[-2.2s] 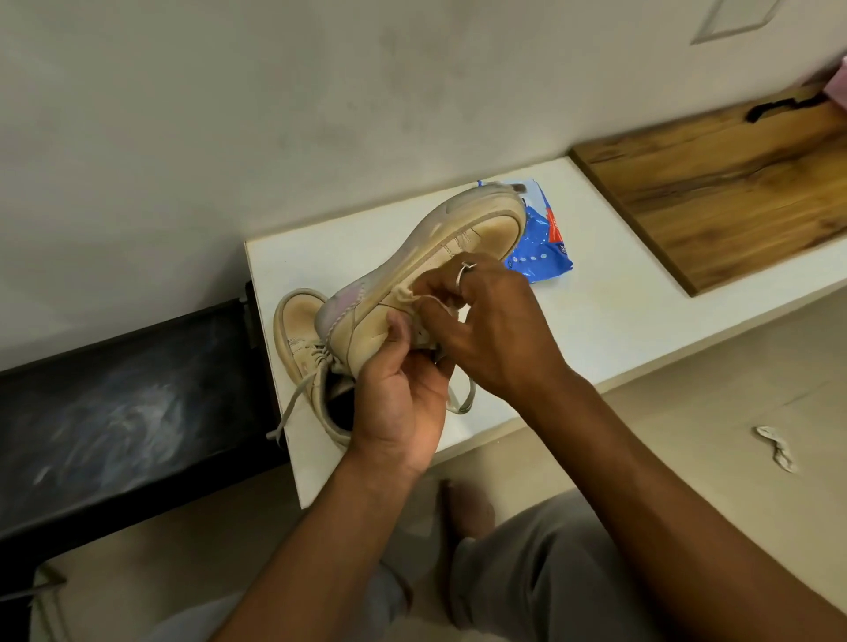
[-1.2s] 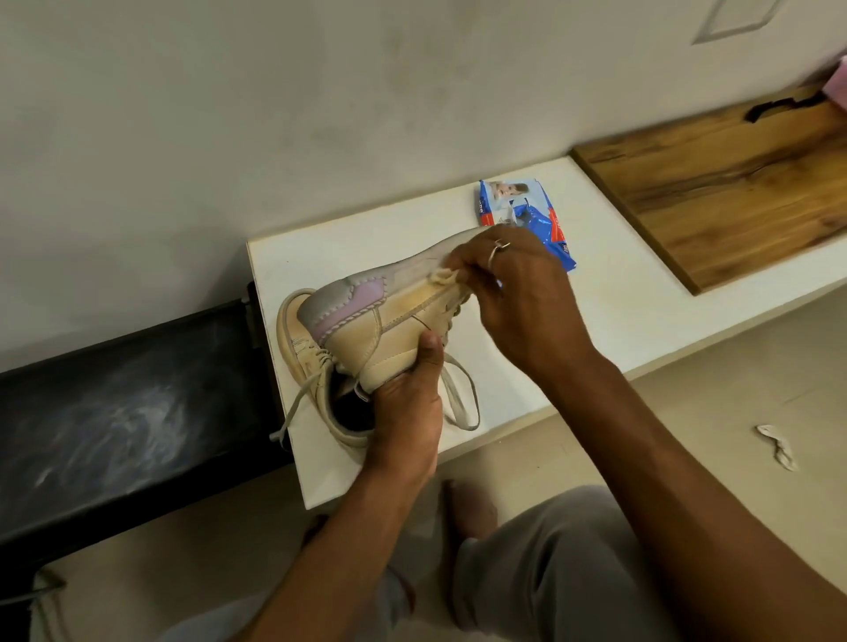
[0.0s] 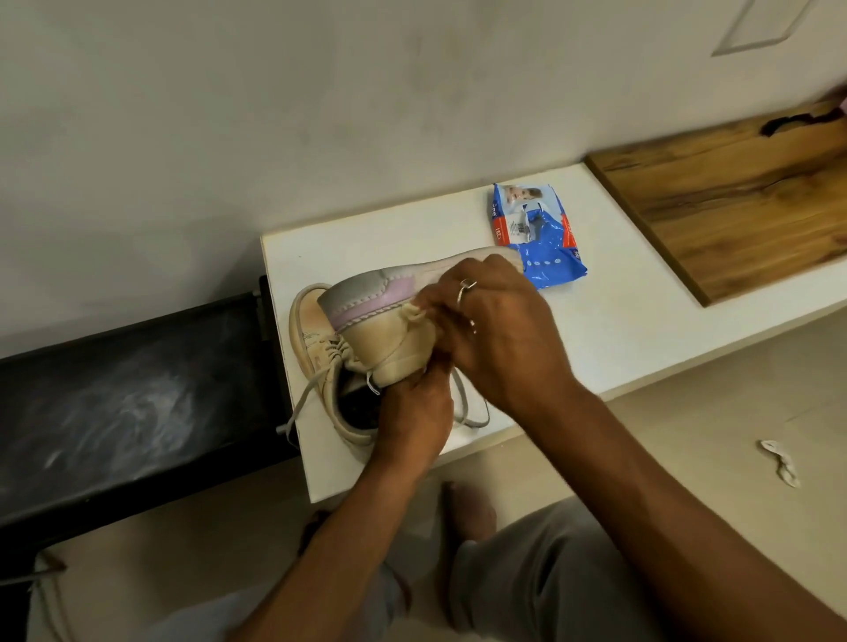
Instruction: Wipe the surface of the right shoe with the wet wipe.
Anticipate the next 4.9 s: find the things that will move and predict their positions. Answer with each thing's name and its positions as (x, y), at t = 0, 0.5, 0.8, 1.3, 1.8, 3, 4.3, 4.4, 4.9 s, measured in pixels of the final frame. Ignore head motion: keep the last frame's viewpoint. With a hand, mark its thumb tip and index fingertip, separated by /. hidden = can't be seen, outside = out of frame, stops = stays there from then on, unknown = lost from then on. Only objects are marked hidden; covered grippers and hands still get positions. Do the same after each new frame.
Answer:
beige sneaker with lilac heel: (404, 315) (403, 303) (406, 306) (400, 305) (406, 308) (400, 280) (406, 281) (404, 274) (418, 282)
crumpled wet wipe: (414, 312) (417, 304) (428, 297) (404, 310) (430, 293) (523, 243) (455, 259) (416, 290) (443, 262)
left hand: (446, 346)/(449, 323) (450, 328)/(431, 305) (451, 339)/(451, 312) (447, 338)/(441, 318) (446, 329)/(443, 316) (400, 312)/(389, 289) (404, 307)/(393, 287) (397, 304)/(399, 287) (362, 298)/(414, 278)
right hand: (440, 305)/(419, 294) (443, 298)/(428, 285) (455, 291)/(437, 277) (429, 309)/(411, 296) (455, 288)/(440, 279) (529, 249)/(533, 232) (474, 259)/(471, 247) (436, 284)/(429, 276) (464, 259)/(460, 252)

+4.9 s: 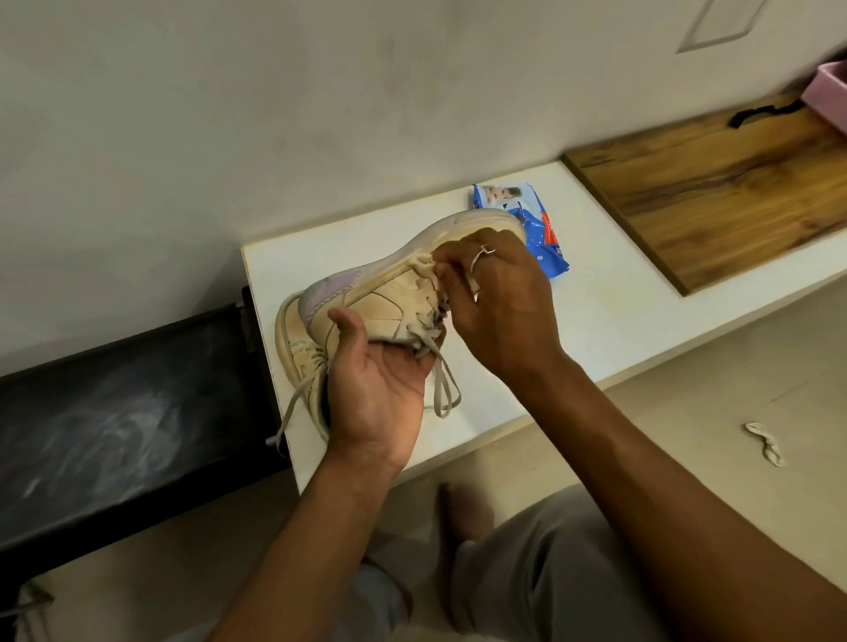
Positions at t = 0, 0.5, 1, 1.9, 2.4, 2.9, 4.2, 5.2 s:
beige sneaker with lilac heel: (401, 285) (396, 273) (392, 271) (387, 276) (384, 275) (382, 284) stops
crumpled wet wipe: (425, 263) (394, 313) (383, 303) (408, 274) (376, 313) (372, 313) (389, 300) (395, 294)
left hand: (346, 303)/(398, 281) (317, 304)/(384, 275) (317, 303)/(391, 275) (319, 298)/(382, 270) (321, 304)/(390, 275) (312, 305)/(404, 283) (325, 311)/(416, 274) (327, 311)/(411, 276)
right hand: (446, 260)/(442, 253) (416, 302)/(407, 295) (400, 295)/(396, 284) (423, 270)/(425, 268) (388, 308)/(388, 305) (378, 309)/(382, 306) (397, 302)/(400, 303) (403, 294)/(404, 289)

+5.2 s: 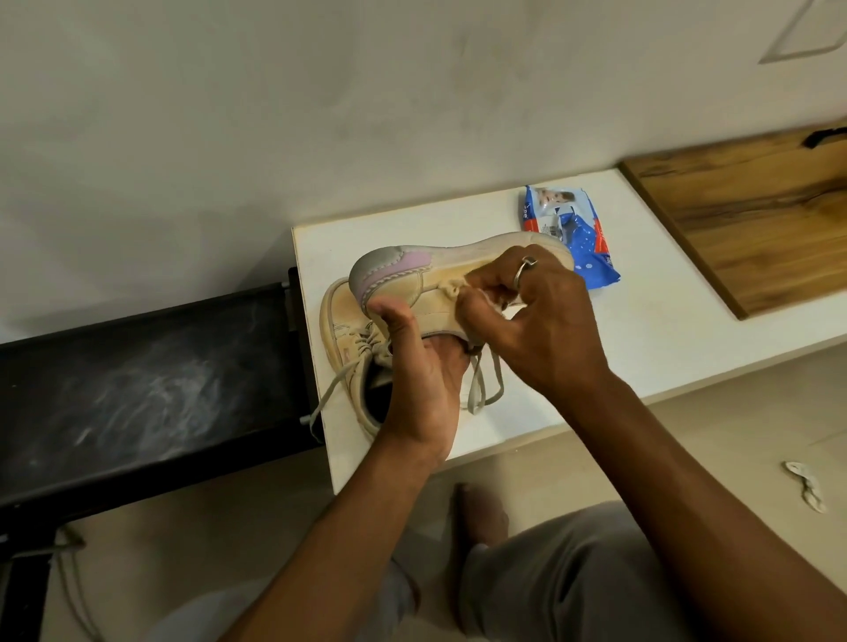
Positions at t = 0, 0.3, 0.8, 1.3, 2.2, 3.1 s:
crumpled wet wipe: (453, 287) (451, 287) (436, 323) (452, 292) (453, 290) (462, 276)
left hand: (392, 296)/(468, 271) (389, 301)/(465, 270) (403, 301)/(497, 296) (397, 295)/(477, 277) (398, 299)/(474, 274) (481, 315)/(464, 293)
right hand: (461, 288)/(462, 282) (460, 287)/(460, 281) (445, 322)/(446, 319) (460, 295)/(463, 295) (459, 292)/(464, 295) (490, 262)/(475, 249)

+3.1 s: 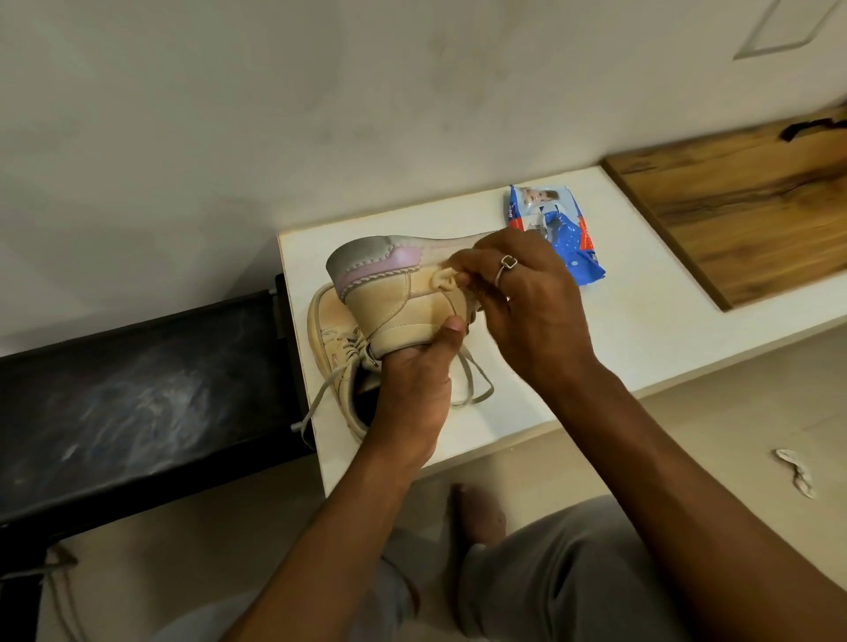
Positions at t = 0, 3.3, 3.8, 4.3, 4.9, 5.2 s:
crumpled wet wipe: (445, 278) (410, 287) (401, 317) (418, 307) (465, 292) (451, 291)
left hand: (465, 316)/(447, 295) (450, 364)/(462, 360) (451, 355)/(443, 331) (454, 370)/(450, 359) (443, 330)/(437, 364) (442, 331)/(438, 368)
right hand: (472, 264)/(457, 251) (424, 281)/(425, 275) (419, 307)/(417, 297) (434, 301)/(432, 293) (473, 291)/(469, 279) (464, 288)/(459, 279)

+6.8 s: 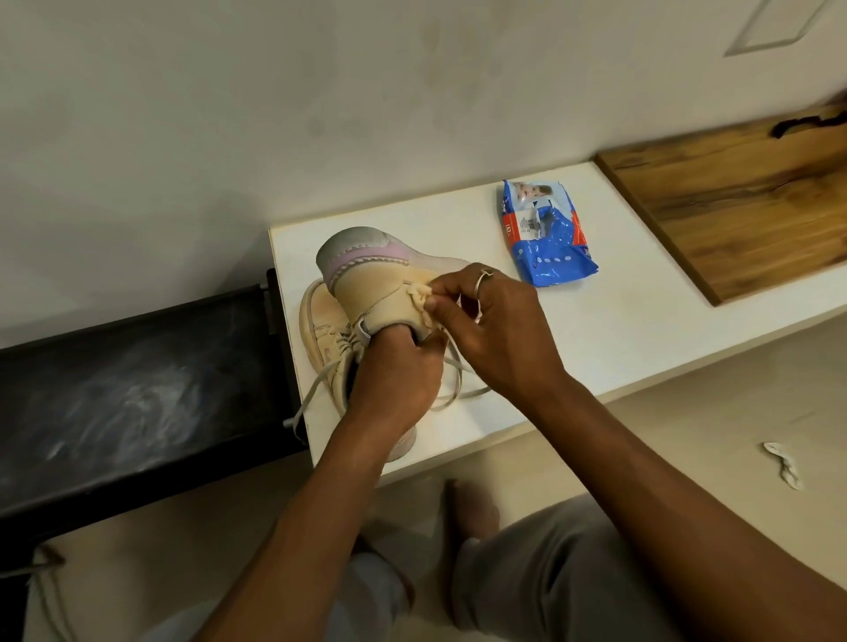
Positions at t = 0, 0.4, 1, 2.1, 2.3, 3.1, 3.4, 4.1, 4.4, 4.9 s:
beige sneaker with lilac heel: (393, 285) (387, 285) (390, 286) (429, 254) (435, 249) (440, 259) (439, 262) (439, 259) (432, 258) (416, 267)
crumpled wet wipe: (420, 294) (426, 292) (424, 282) (460, 240) (473, 231) (505, 207) (479, 221) (523, 207) (468, 232) (453, 251)
left hand: (442, 324)/(442, 328) (438, 331)/(435, 322) (437, 336)/(436, 324) (404, 285)/(399, 265) (413, 283)/(410, 262) (426, 294)/(422, 272) (428, 298)/(418, 276) (427, 294)/(417, 273) (422, 300)/(411, 273) (427, 307)/(417, 277)
right hand: (430, 297)/(429, 290) (434, 291)/(435, 288) (429, 280)/(431, 280) (464, 244)/(474, 246) (481, 235)/(492, 240) (525, 214)/(522, 209) (492, 230)/(493, 222) (539, 211)/(539, 206) (486, 237)/(483, 229) (471, 247)/(465, 241)

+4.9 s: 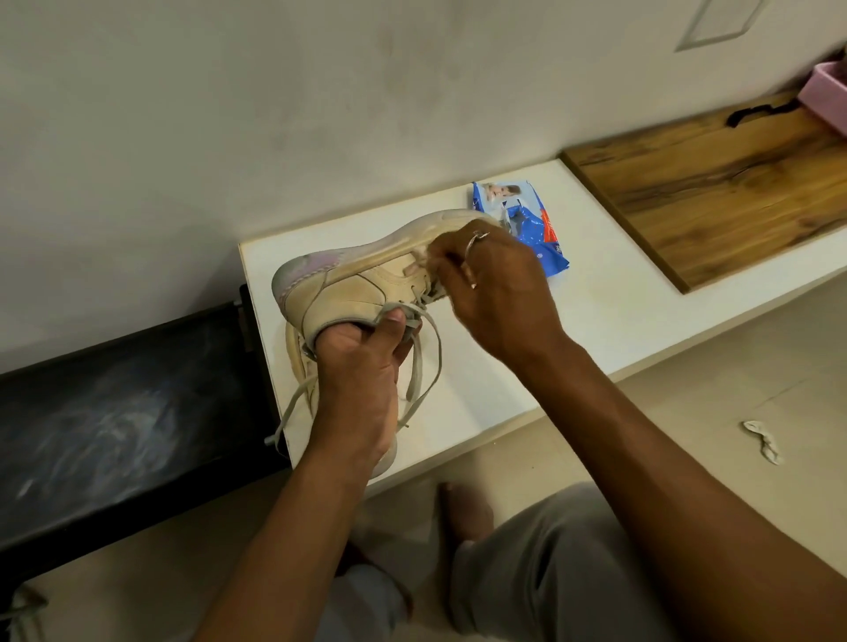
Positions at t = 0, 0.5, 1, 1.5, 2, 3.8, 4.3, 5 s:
beige sneaker with lilac heel: (384, 275) (385, 278) (380, 287) (383, 289) (382, 285) (462, 285) (468, 306) (476, 332)
crumpled wet wipe: (420, 257) (443, 250) (395, 283) (425, 276) (386, 311) (456, 262) (435, 288) (471, 293)
left hand: (397, 315)/(385, 285) (404, 312)/(385, 285) (418, 317)/(405, 288) (417, 318)/(410, 292) (418, 317)/(409, 296) (476, 329)/(483, 285) unknown
right hand: (436, 252)/(431, 246) (455, 247)/(450, 242) (414, 275)/(400, 275) (434, 264)/(420, 266) (399, 302)/(387, 297) (475, 252)/(469, 249) (446, 281)/(436, 284) (485, 286)/(481, 286)

